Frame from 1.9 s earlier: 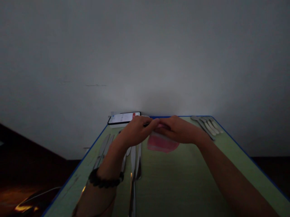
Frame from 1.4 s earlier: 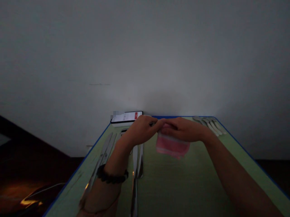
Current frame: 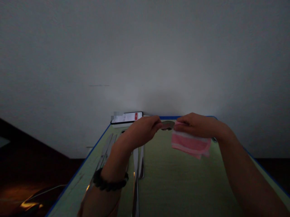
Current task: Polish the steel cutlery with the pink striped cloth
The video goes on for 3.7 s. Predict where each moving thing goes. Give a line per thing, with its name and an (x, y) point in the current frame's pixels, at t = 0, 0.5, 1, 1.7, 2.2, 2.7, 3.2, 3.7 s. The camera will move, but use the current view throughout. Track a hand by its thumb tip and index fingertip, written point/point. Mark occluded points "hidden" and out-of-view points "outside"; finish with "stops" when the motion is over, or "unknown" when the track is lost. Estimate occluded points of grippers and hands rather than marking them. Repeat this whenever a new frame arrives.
pink striped cloth: (191, 142) (178, 139) (174, 131) (168, 133) (173, 137) (178, 136) (181, 131) (172, 118)
long steel spoon: (171, 125) hidden hidden hidden hidden (160, 122) (155, 110) (132, 111)
left hand: (162, 126)/(160, 129) (168, 122)/(165, 126) (165, 118)/(164, 126) (160, 117)/(160, 125) (165, 119)/(166, 126) (150, 117)/(151, 123) (149, 111)/(152, 112) (136, 106)/(138, 113)
right hand: (175, 129)/(181, 133) (167, 126)/(172, 130) (168, 116)/(168, 125) (165, 121)/(168, 129) (164, 126)/(172, 133) (166, 126)/(173, 131) (173, 118)/(176, 126) (174, 108)/(173, 116)

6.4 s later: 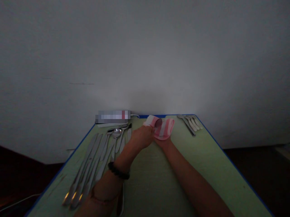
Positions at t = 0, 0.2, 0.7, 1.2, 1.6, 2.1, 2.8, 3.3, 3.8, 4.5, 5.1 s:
pink striped cloth: (161, 127) (155, 123) (152, 123) (153, 122) (156, 123) (156, 127) (151, 128) (162, 123) (161, 123) (158, 124) (164, 122)
long steel spoon: (152, 130) (151, 132) (149, 136) (147, 140) (150, 138) (153, 140) (153, 132) (157, 136) (153, 137) (155, 138) (161, 135)
left hand: (154, 131)/(151, 135) (153, 133)/(152, 137) (153, 130)/(154, 137) (154, 132)/(154, 140) (154, 142)/(156, 146) (154, 143)/(157, 149) (153, 142)/(154, 145) (154, 144)/(157, 148) (153, 143)/(154, 148) (154, 144)/(157, 146) (158, 151)/(161, 153)
right hand: (163, 121)/(157, 121) (161, 118)/(151, 120) (156, 117)/(151, 123) (156, 118)/(152, 121) (163, 116)/(155, 117) (159, 123)/(156, 124) (155, 124)/(151, 126) (163, 120)/(164, 118) unknown

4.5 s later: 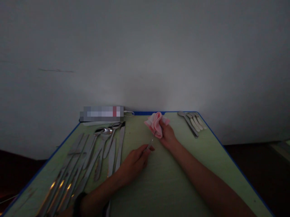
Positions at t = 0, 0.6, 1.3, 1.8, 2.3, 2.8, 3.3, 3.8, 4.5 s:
pink striped cloth: (156, 124) (164, 122) (150, 129) (149, 129) (147, 129) (144, 129) (149, 125) (158, 122) (164, 119)
long steel spoon: (152, 141) (160, 139) (151, 138) (151, 140) (152, 129) (152, 126) (149, 135) (150, 134) (155, 139)
left hand: (151, 149)/(154, 151) (155, 161)/(158, 161) (151, 148)/(151, 159) (151, 150)/(153, 159) (147, 144)/(149, 151) (146, 143)/(146, 153) (149, 150)/(149, 158) (148, 146)/(148, 157) (149, 154)/(148, 162)
right hand: (159, 120)/(157, 118) (165, 117)/(162, 116) (158, 124)/(151, 130) (157, 124)/(151, 134) unknown

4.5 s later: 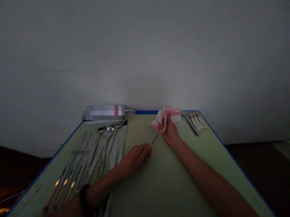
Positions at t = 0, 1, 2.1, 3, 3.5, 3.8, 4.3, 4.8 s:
pink striped cloth: (164, 118) (160, 122) (168, 117) (165, 118) (167, 117) (153, 128) (156, 136) (153, 136)
long steel spoon: (156, 137) (153, 138) (157, 136) (157, 136) (158, 135) (152, 133) (151, 125) (165, 137)
left hand: (151, 152)/(149, 160) (151, 150)/(151, 158) (152, 150)/(149, 160) (152, 150)/(149, 160) (152, 149)/(150, 158) (151, 146)/(156, 151) (149, 142)/(149, 151) (159, 156)/(156, 166)
right hand: (168, 115)/(164, 117) (164, 119)/(157, 124) (168, 114)/(164, 119) (164, 119)/(162, 117) (171, 113)/(160, 118) (154, 127)/(146, 134) (157, 130)/(155, 127) (164, 132)/(162, 134)

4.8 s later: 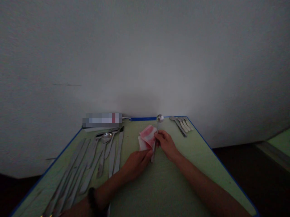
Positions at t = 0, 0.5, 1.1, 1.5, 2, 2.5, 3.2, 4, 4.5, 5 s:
long steel spoon: (156, 136) (178, 123) (177, 123) (171, 124) (170, 124) (171, 124) (172, 129) (172, 129) (172, 125) (174, 124)
left hand: (152, 152)/(150, 163) (153, 156)/(153, 160) (153, 157)/(153, 160) (153, 157)/(152, 161) (153, 157)/(152, 161) (153, 157)/(152, 161) (126, 141)/(124, 139) unknown
right hand: (156, 133)/(154, 135) (181, 126)/(179, 122) (181, 125)/(179, 124) (175, 129)/(172, 126) (173, 126)/(173, 125) (174, 126)/(174, 125) (145, 141)/(144, 140) (141, 140)/(142, 140) (174, 127)/(174, 127) (173, 125)/(174, 128)

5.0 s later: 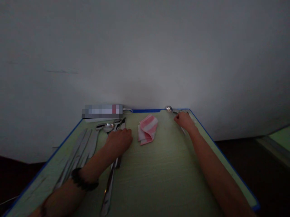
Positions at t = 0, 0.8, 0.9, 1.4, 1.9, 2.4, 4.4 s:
long steel spoon: (177, 117) (182, 117) (183, 117) (181, 116) (181, 115) (181, 115) (181, 122)
left hand: (131, 137)/(128, 137) (134, 136)/(134, 136) (134, 136)/(135, 136) (134, 136)/(135, 135) (134, 136)/(135, 135) (134, 136)/(135, 135) (114, 134)/(109, 135)
right hand: (176, 118)/(176, 121) (183, 114)/(183, 116) (183, 115)/(183, 116) (182, 115)/(181, 114) (183, 115)/(182, 115) (182, 116)/(181, 115) (138, 137)/(139, 132)

